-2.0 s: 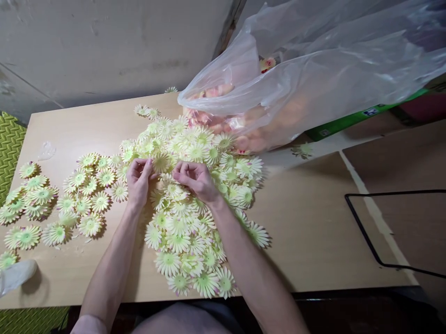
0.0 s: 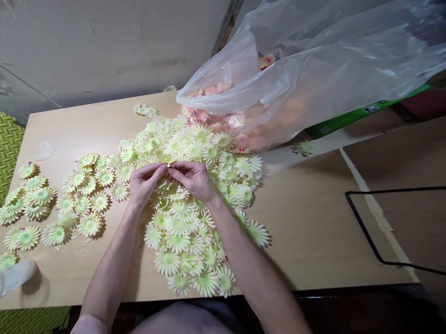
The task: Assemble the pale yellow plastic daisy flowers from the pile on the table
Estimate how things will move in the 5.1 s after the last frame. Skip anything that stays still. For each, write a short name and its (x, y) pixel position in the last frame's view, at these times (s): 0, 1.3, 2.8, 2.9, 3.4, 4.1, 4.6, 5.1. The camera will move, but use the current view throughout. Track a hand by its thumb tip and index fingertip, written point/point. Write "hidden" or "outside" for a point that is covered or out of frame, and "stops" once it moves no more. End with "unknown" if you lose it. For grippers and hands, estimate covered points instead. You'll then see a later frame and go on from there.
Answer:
left hand: (167, 169)/(166, 164) (168, 171)/(166, 164) (168, 172)/(166, 165) (168, 172)/(166, 165) (171, 176)/(169, 165) (169, 172)/(166, 170) (156, 164)/(156, 166) (168, 171)/(163, 167)

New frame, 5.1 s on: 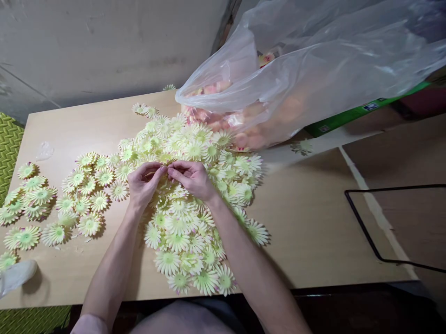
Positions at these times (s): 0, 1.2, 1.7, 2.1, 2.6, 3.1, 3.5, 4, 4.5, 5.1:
stack of pale yellow daisy petals: (166, 164) (169, 165) (169, 166) (168, 165) (165, 165) (165, 166) (168, 165) (167, 165) (162, 166) (148, 162)
left hand: (167, 170)/(163, 166) (169, 172)/(167, 168) (169, 173)/(167, 168) (169, 174)/(166, 167) (165, 168)/(165, 167) (162, 170)/(161, 165) (167, 171)/(165, 165) (165, 171)/(165, 165) (153, 166)/(151, 164) (139, 160)/(132, 156)
right hand: (166, 174)/(165, 171) (168, 173)/(168, 173) (171, 169)/(169, 173) (171, 169)/(168, 170) (167, 175)/(166, 177) (168, 174)/(165, 171) (170, 169)/(168, 171) (168, 173)/(169, 173) (170, 169)/(175, 174) (174, 175)/(187, 180)

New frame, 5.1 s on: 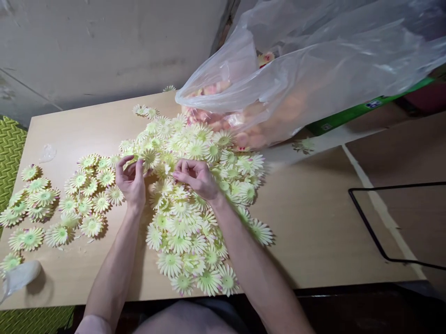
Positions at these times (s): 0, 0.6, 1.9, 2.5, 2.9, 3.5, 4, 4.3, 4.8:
stack of pale yellow daisy petals: (149, 162) (174, 164) (172, 165) stops
left hand: (140, 161)/(132, 157) (167, 170)/(168, 163) (169, 172)/(167, 164) (169, 172)/(166, 164) (170, 173)/(167, 165) (169, 172)/(166, 164) (170, 173)/(167, 165) (167, 173)/(167, 168) (170, 173)/(170, 167)
right hand: (174, 175)/(188, 180) (172, 176)/(173, 171) (171, 174)/(168, 169) stops

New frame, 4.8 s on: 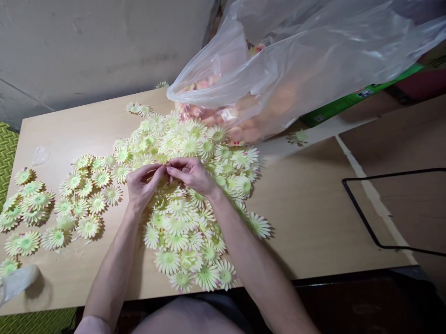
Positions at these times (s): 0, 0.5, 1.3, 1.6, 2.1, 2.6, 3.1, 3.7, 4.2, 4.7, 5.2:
stack of pale yellow daisy petals: (165, 164) (162, 164) (163, 162) (163, 161) (161, 162) (158, 165) (135, 159) (134, 159) (139, 161) (139, 161) (141, 154)
heap of pale yellow plastic daisies: (192, 197) (192, 197) (192, 197) (192, 197) (192, 197) (192, 197) (192, 197) (187, 185) (185, 182) (186, 177) (186, 177)
pale yellow plastic daisy: hidden hidden hidden hidden hidden hidden (223, 276) (223, 276) (223, 276) (219, 235) (206, 236)
left hand: (165, 171)/(165, 166) (161, 168)/(161, 164) (162, 171)/(159, 161) (162, 171)/(157, 160) (163, 170)/(159, 162) (151, 163)/(149, 159) (125, 160)/(124, 158) (125, 161)/(124, 158) (129, 161)/(127, 157) (129, 160)/(126, 156) (136, 159)/(132, 153)
right hand: (165, 173)/(163, 171) (166, 172)/(163, 171) (167, 170)/(166, 170) (168, 168)/(166, 170) (164, 174)/(165, 164) (166, 169)/(166, 171) (177, 160)/(182, 147) (191, 212)/(174, 188) (205, 203)/(210, 157) (217, 239)/(210, 223) (176, 185)/(169, 182)

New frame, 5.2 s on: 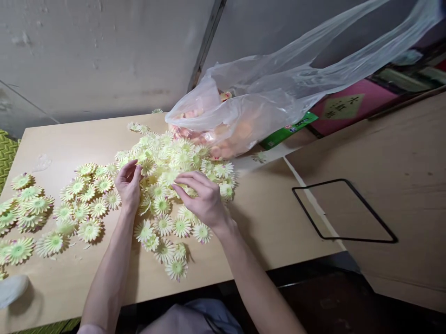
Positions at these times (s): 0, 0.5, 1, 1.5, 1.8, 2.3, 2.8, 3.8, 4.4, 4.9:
stack of pale yellow daisy petals: (145, 162) (144, 165) (152, 166) stops
left hand: (141, 166)/(137, 161) (139, 166)/(135, 162) (150, 168)/(145, 164) (152, 169)/(147, 165) (151, 169)/(147, 165) (151, 168)/(147, 165) (149, 167)/(147, 165) (142, 165)/(143, 166) (148, 166)/(147, 167) (147, 166)/(146, 167)
right hand: (177, 186)/(170, 184) (145, 173)/(146, 165) (152, 172)/(153, 167) (154, 171)/(154, 166) (156, 170)/(155, 166) (156, 168)/(154, 166) (154, 166)/(152, 166) (157, 160)/(156, 164) (151, 163)/(156, 171) (152, 162)/(156, 166)

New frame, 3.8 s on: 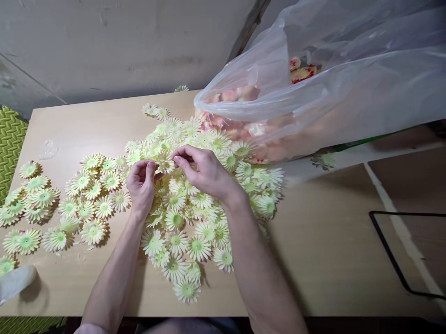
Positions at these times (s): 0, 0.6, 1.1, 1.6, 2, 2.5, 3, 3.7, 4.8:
stack of pale yellow daisy petals: (164, 164) (165, 168) (166, 167) (155, 157) (166, 167) (164, 169) (167, 165) (160, 164) (167, 164)
left hand: (154, 164)/(154, 164) (161, 167)/(160, 166) (160, 166)/(159, 166) (146, 161)/(146, 163) (160, 167)/(159, 164) (166, 171)/(162, 169) (160, 167)/(159, 168) (153, 165)/(153, 167) (166, 170)/(161, 162)
right hand: (174, 160)/(172, 164) (165, 165)/(171, 174) (167, 162)/(171, 168) (208, 131)/(213, 130) (170, 164)/(166, 166) (164, 170)/(169, 168) (177, 163)/(179, 158) (212, 147)/(205, 150) (169, 170)/(163, 169)

